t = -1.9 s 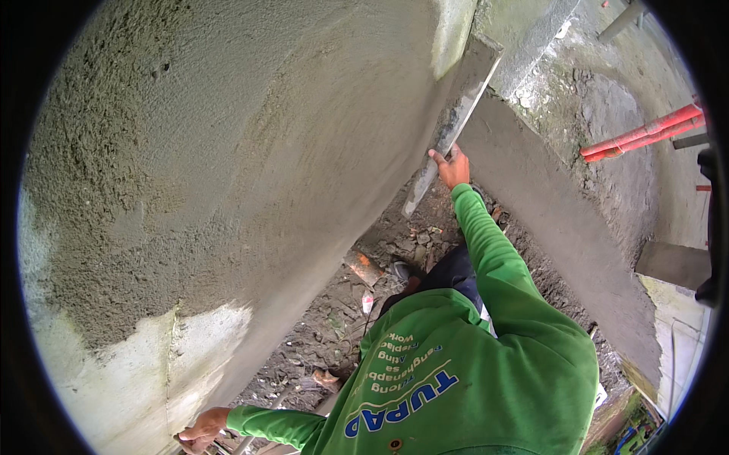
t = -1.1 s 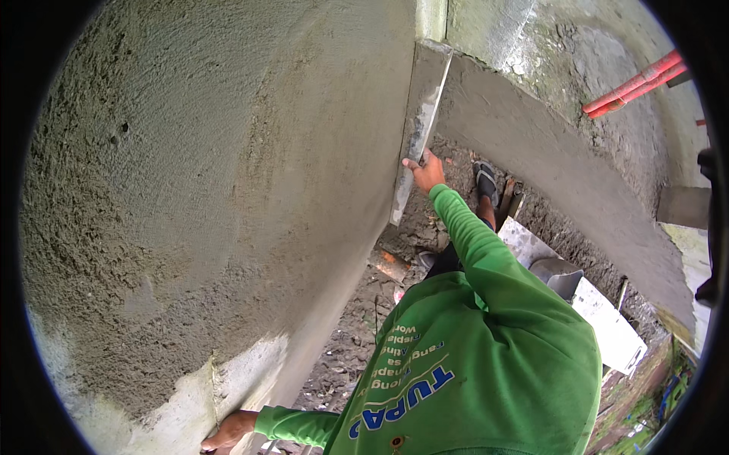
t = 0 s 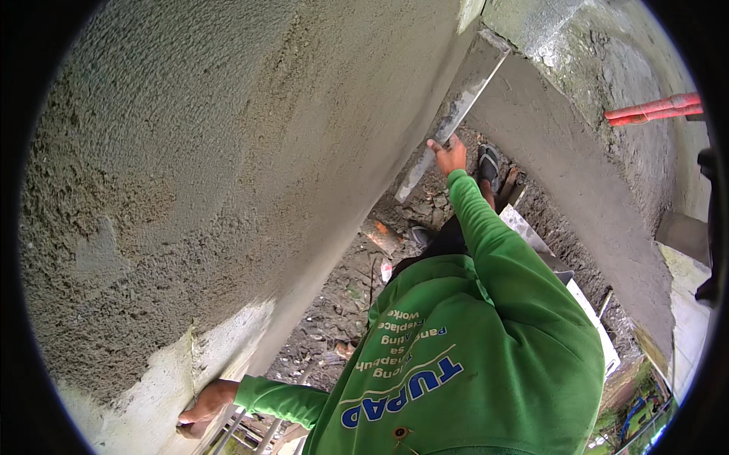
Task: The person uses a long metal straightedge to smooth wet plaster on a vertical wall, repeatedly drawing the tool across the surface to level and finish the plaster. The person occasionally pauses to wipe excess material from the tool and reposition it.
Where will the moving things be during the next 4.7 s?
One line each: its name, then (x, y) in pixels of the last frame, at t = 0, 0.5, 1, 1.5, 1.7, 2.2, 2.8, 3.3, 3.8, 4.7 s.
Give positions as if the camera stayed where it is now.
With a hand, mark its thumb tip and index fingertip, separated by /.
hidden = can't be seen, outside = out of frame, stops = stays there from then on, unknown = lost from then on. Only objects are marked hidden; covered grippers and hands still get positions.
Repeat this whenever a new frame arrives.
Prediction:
long metal straightedge: (451, 121) (445, 103) (439, 105) (437, 99) (458, 101) (458, 92) (445, 93) (445, 89) (440, 96) (426, 106)
left hand: (176, 416)/(178, 425) (176, 413)/(175, 424) (178, 415)/(179, 425) (182, 414)/(180, 423) (246, 362)/(251, 364) (425, 150)/(429, 144) (419, 142)/(420, 138) (420, 136)/(423, 135) (419, 138)/(421, 139) (399, 153)/(402, 151)
right hand: (431, 142)/(441, 131) (430, 123)/(440, 119) (421, 129)/(430, 126) (423, 120)/(431, 115) (440, 112)/(447, 109) (448, 88)/(459, 74) (455, 70)/(455, 63) (459, 67)/(459, 65) (464, 59)/(460, 60) (453, 61)/(448, 64)

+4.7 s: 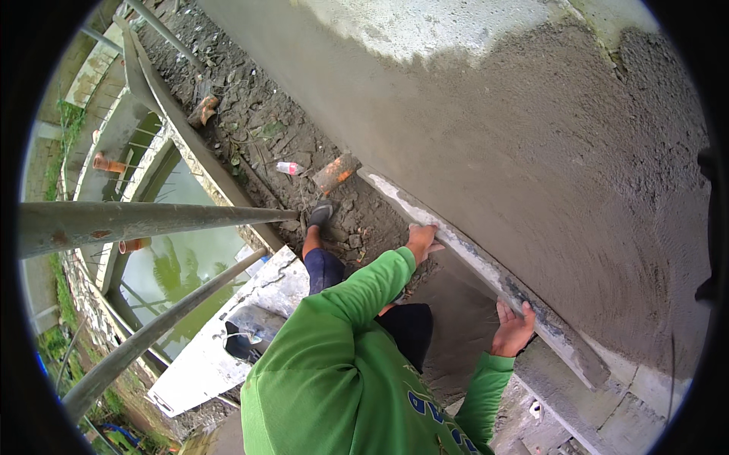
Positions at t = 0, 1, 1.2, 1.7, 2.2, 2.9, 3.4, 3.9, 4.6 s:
long metal straightedge: (484, 266) (491, 264) (507, 281) (504, 278) (481, 260) (505, 270) (493, 246) (460, 257) (436, 302)
left hand: (436, 225)/(435, 226) (435, 218)/(437, 222) (444, 234)/(445, 236) (444, 228)/(444, 231) (421, 211)/(423, 217) (436, 222)/(440, 228) (423, 203)/(427, 210) (308, 193)/(306, 185) (303, 164)/(304, 165)
right hand: (528, 305)/(522, 298) (540, 306)/(532, 301) (534, 301)/(531, 302) (543, 301)/(537, 303) (505, 276)/(508, 277) (515, 270)/(521, 278) (520, 262)/(523, 273) (452, 258)/(467, 253) (423, 293)/(430, 292)

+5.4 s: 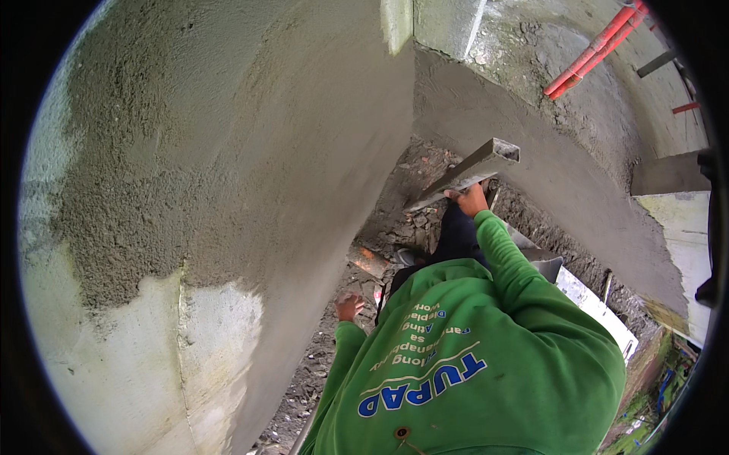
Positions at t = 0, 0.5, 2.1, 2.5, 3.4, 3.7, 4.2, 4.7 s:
long metal straightedge: (460, 176) (464, 180) (465, 111) (444, 104) (433, 104) (433, 109) (429, 124) (430, 126)
left hand: (355, 292)/(353, 291) (347, 298)/(344, 297) (438, 132)/(439, 124) (437, 125)/(433, 120) (418, 127)/(420, 120) (409, 139)/(410, 130) (420, 142)/(423, 135) (410, 150)/(409, 141)
right hand: (448, 192)/(455, 182) (448, 194)/(458, 187) (464, 98)/(467, 86) (436, 92)/(440, 83) (422, 94)/(425, 86) (431, 81)/(433, 77) (420, 117)/(423, 109) (419, 112)/(423, 104)

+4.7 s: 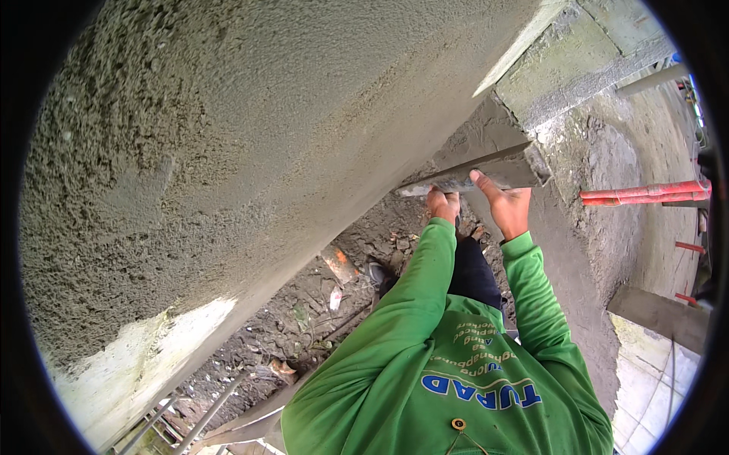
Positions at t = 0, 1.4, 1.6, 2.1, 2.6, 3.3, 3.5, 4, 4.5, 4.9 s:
long metal straightedge: (467, 177) (419, 202) (420, 185) (422, 192) (381, 205) (412, 207) (410, 197) (552, 251) (558, 277) (539, 295)
left hand: (430, 183)/(434, 173) (390, 209)/(394, 199) (400, 186)/(404, 177) (394, 202)/(398, 191) (358, 226)/(371, 228) (332, 253)/(328, 245) (361, 247)/(356, 236) (449, 215)/(442, 216) (469, 206)/(455, 210) (479, 223)/(472, 230)
right hand: (477, 175)/(482, 167) (413, 210)/(417, 203) (399, 206)/(403, 194) (413, 202)/(416, 192) (383, 216)/(389, 201) (409, 229)/(425, 218) (414, 221)/(428, 209) (562, 255)/(559, 258) (587, 311)/(583, 314) (589, 362)/(584, 358)

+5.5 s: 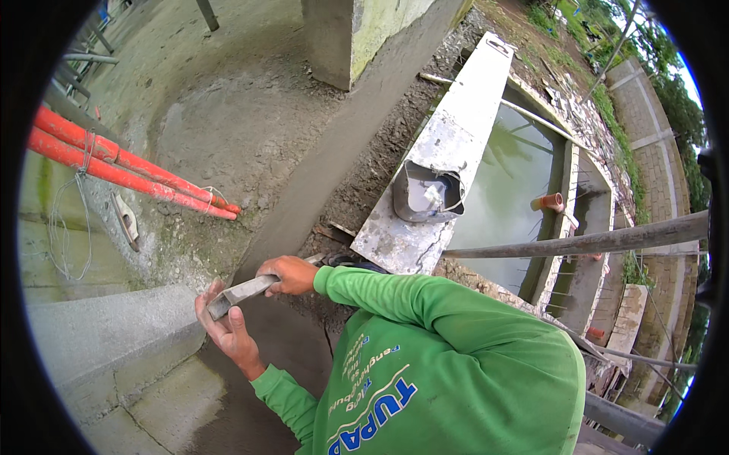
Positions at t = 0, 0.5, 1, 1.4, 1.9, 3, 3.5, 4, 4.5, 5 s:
long metal straightedge: (256, 286) (262, 290) (296, 253) (322, 199) (452, 53) (513, 7) outside outside outside (487, 27)
left hand: (239, 311)/(201, 291) (210, 297)/(188, 294) (253, 253)/(238, 237) (297, 195)/(284, 173) (428, 28)/(425, 7) outside outside outside outside outside
right hand: (270, 295)/(261, 278) (437, 246)/(441, 239) (538, 242)/(546, 246) (534, 252)/(540, 256) (519, 266)/(526, 267) (571, 293)/(557, 306) (540, 198)/(538, 198) (552, 50)/(551, 52) (543, 74)/(543, 76) (512, 54)/(512, 56)

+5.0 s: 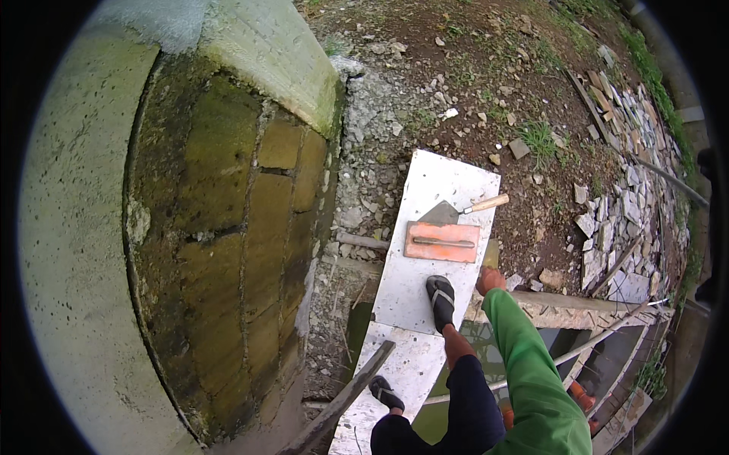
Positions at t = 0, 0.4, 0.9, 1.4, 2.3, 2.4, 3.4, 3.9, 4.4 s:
long metal straightedge: (339, 404) (364, 376) (310, 390) (368, 212) (353, 223) (344, 233) (327, 215) (314, 250) (320, 279)
pointed trowel with wooden handle: (458, 212) (459, 210) (467, 200) (408, 270) (438, 200) (448, 183) (448, 207) (366, 289) (391, 295)
left hand: outside (178, 454)/(177, 448) unknown
right hand: (482, 278)/(483, 274) (475, 210)/(475, 206) (481, 232)/(485, 225) (473, 345)/(478, 329) (465, 246)/(464, 235) (463, 225)/(461, 217) (455, 267)/(461, 256) (413, 335)/(414, 323) (450, 328)/(446, 313)

